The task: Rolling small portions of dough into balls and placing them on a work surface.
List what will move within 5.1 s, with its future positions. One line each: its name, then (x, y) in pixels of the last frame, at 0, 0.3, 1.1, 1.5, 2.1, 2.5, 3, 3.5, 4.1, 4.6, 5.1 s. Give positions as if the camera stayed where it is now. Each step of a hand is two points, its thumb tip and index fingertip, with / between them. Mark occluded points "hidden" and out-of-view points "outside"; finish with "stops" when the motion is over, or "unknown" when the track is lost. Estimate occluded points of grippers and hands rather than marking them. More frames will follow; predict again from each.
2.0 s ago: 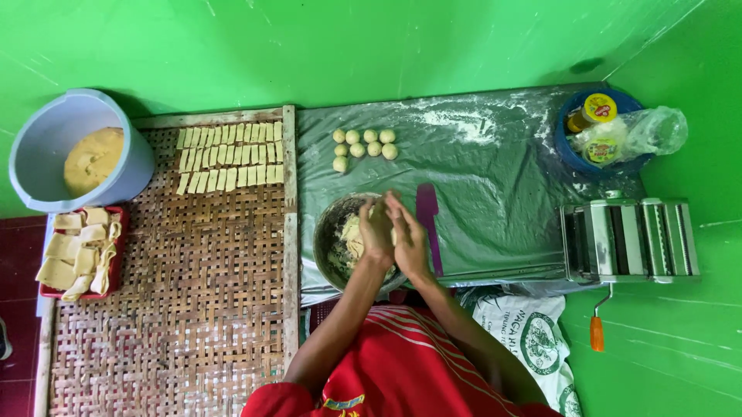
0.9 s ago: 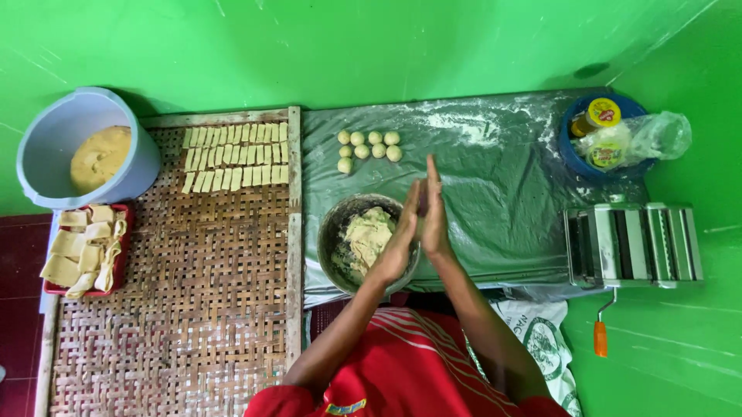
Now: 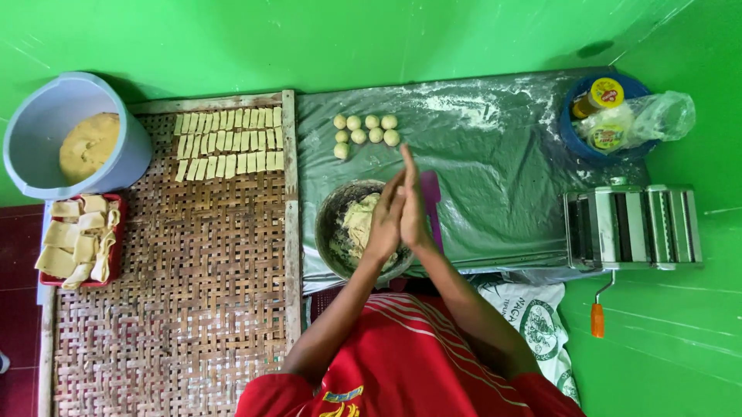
small dough ball: (401, 192) (370, 199) (365, 206) (365, 207) (365, 209) (366, 212) (380, 214) (369, 217) (364, 215) (364, 212) (381, 213)
large lump of dough: (361, 222) (361, 222) (376, 238) (378, 239) (377, 241) (381, 227) stops
left hand: (407, 192)/(410, 173) (371, 179)/(379, 180) (366, 187)/(376, 187) (366, 189)/(375, 190) (368, 193)/(373, 195) (369, 195)/(377, 194) (399, 205)/(401, 203) (391, 211)/(386, 219) (373, 205)/(379, 195) (374, 210)/(376, 203) (389, 222)/(395, 188)
right hand: (409, 179)/(401, 149) (411, 184)/(404, 177) (387, 232)/(387, 229) (391, 239)/(387, 229) (393, 232)/(398, 240) (397, 231)/(398, 230) (403, 203)/(400, 198) (403, 203)/(401, 196) (386, 225)/(390, 214) (397, 209)/(393, 198) (392, 197)/(384, 179)

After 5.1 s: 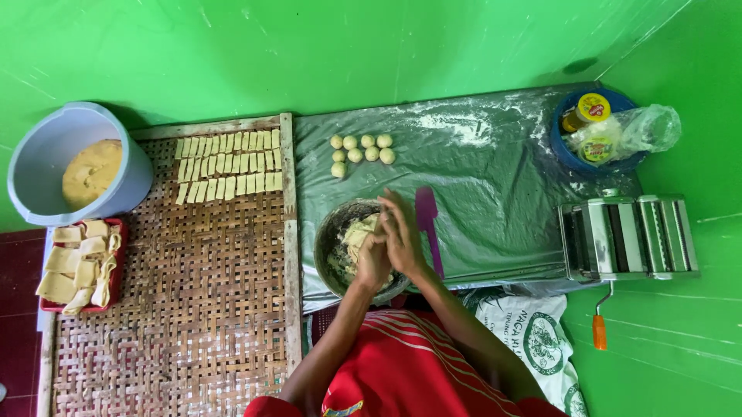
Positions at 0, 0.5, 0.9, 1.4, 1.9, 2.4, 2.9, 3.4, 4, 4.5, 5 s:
small dough ball: (377, 228) (397, 229) hidden hidden hidden (408, 216) (397, 219) (381, 219) (384, 208) (412, 229) (405, 235)
left hand: (384, 237)/(390, 203) (368, 201)/(379, 181) (393, 195)/(396, 170) (397, 220)/(392, 181) (399, 202)/(395, 175) (392, 196)/(409, 181) (397, 204)/(401, 195) (377, 197)/(391, 190) (385, 203)/(394, 203) (418, 232)/(412, 193) (395, 221)/(394, 193)
right hand: (386, 212)/(378, 195) (401, 206)/(398, 171) (406, 217)/(408, 165) (410, 199)/(421, 158) (424, 181)/(416, 159) (453, 170)/(431, 145) (411, 195)/(414, 201) (386, 227)/(384, 208) (391, 217)/(391, 187) (414, 190)/(402, 179) (409, 200)/(406, 170)

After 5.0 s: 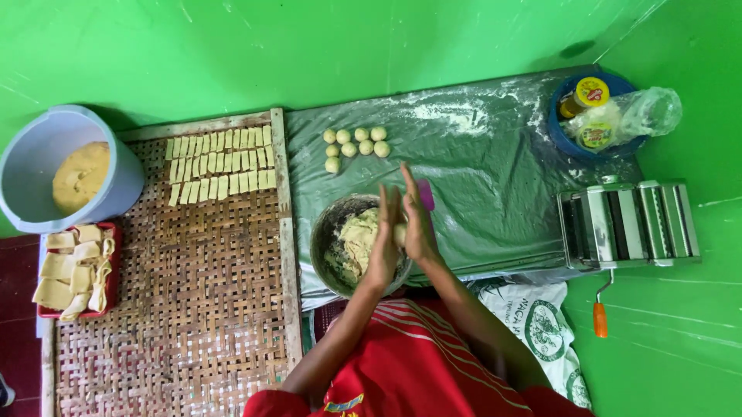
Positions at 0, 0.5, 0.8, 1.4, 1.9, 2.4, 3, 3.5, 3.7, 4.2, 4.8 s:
small dough ball: (400, 234) (380, 226) (363, 226) (347, 164) (340, 160) (349, 164) stops
left hand: (390, 220)/(388, 191) (352, 207)/(362, 172) (298, 197)/(305, 169) (328, 208)/(321, 194) (327, 209)/(321, 195) (353, 226)/(348, 206) (374, 253)/(354, 215) (368, 242)/(354, 219) (368, 242)/(352, 218) (365, 238)/(349, 222) (360, 239)/(350, 224)
right hand: (403, 199)/(400, 167) (380, 204)/(376, 171) (358, 235)/(355, 216) (344, 170)/(344, 155) (340, 169)/(342, 152) (371, 206)/(369, 199) (362, 238)/(357, 213) (368, 238)/(370, 215) (366, 237)/(370, 219) (367, 229)/(366, 221) (380, 244)/(370, 239)

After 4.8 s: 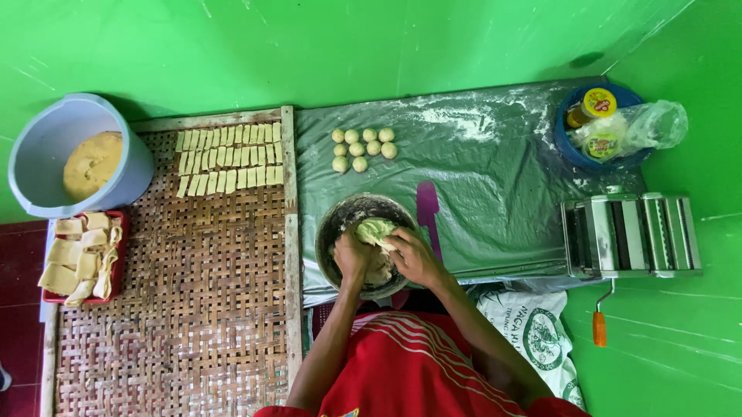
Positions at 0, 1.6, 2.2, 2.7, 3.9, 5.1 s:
small dough ball: (388, 244) hidden (363, 223) (355, 210) stops
large lump of dough: (374, 241) (400, 257) (400, 257) (375, 260) (381, 250) (380, 247)
left hand: (370, 240)/(360, 225) (431, 213)/(415, 183) (373, 205)/(362, 196) (326, 194)/(358, 185) (346, 194)/(368, 186) (366, 210)/(366, 205)
right hand: (390, 246)/(381, 241) (432, 195)/(424, 182) (398, 212)/(395, 203) (384, 246)/(385, 231) (397, 210)/(389, 194) (392, 242)/(390, 239)

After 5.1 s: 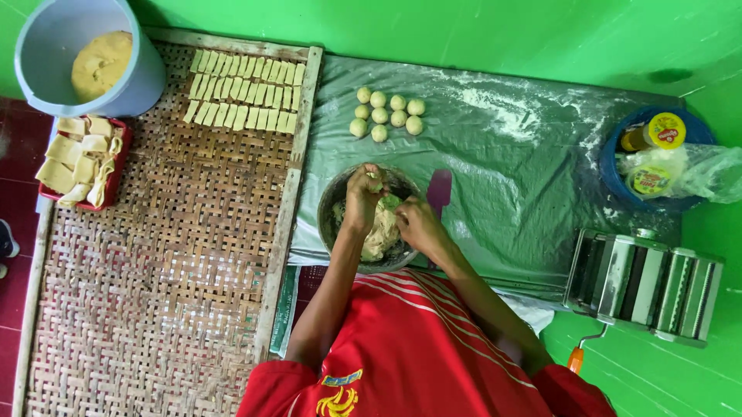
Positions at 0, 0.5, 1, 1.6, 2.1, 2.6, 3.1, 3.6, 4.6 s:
small dough ball: (372, 176) (379, 184) (404, 185) (389, 183) (378, 182) (382, 184) (412, 199) (414, 194) hidden
left hand: (378, 180)/(379, 174) (391, 180)/(385, 159) (418, 182)/(422, 166) (397, 168)/(403, 187) (394, 176)/(391, 154) (392, 169)/(403, 166) (414, 180)/(400, 146) (401, 171)/(404, 139) (407, 173)/(406, 141)
right hand: (397, 218)/(396, 214) (404, 213)/(396, 210) (421, 190)/(418, 167) (424, 185)/(427, 169) (419, 193)/(413, 180) (432, 183)/(421, 176) (424, 162)/(424, 145) (422, 145)/(422, 114) (417, 157)/(417, 126)

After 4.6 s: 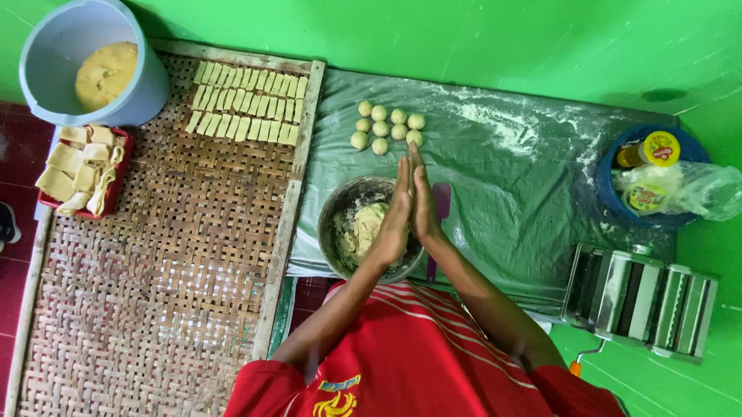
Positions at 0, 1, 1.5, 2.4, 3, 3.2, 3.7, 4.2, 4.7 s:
small dough ball: hidden hidden hidden (387, 224) (379, 226) (381, 226) (389, 219) (415, 232) (419, 237)
left hand: (401, 187)/(400, 155) (394, 174)/(397, 144) (401, 186)/(404, 162) (392, 201)/(406, 202) (384, 209)/(395, 206) (387, 209)/(397, 206) (390, 203)/(396, 200) (420, 221)/(430, 221) (420, 225)/(419, 234)
right hand: (411, 172)/(411, 142) (396, 157)/(398, 143) (408, 180)/(410, 156) (417, 227)/(407, 210) (391, 240)/(393, 225) (393, 239)/(394, 223) (398, 237)/(394, 239) (419, 236)/(419, 228) (424, 239)/(423, 230)

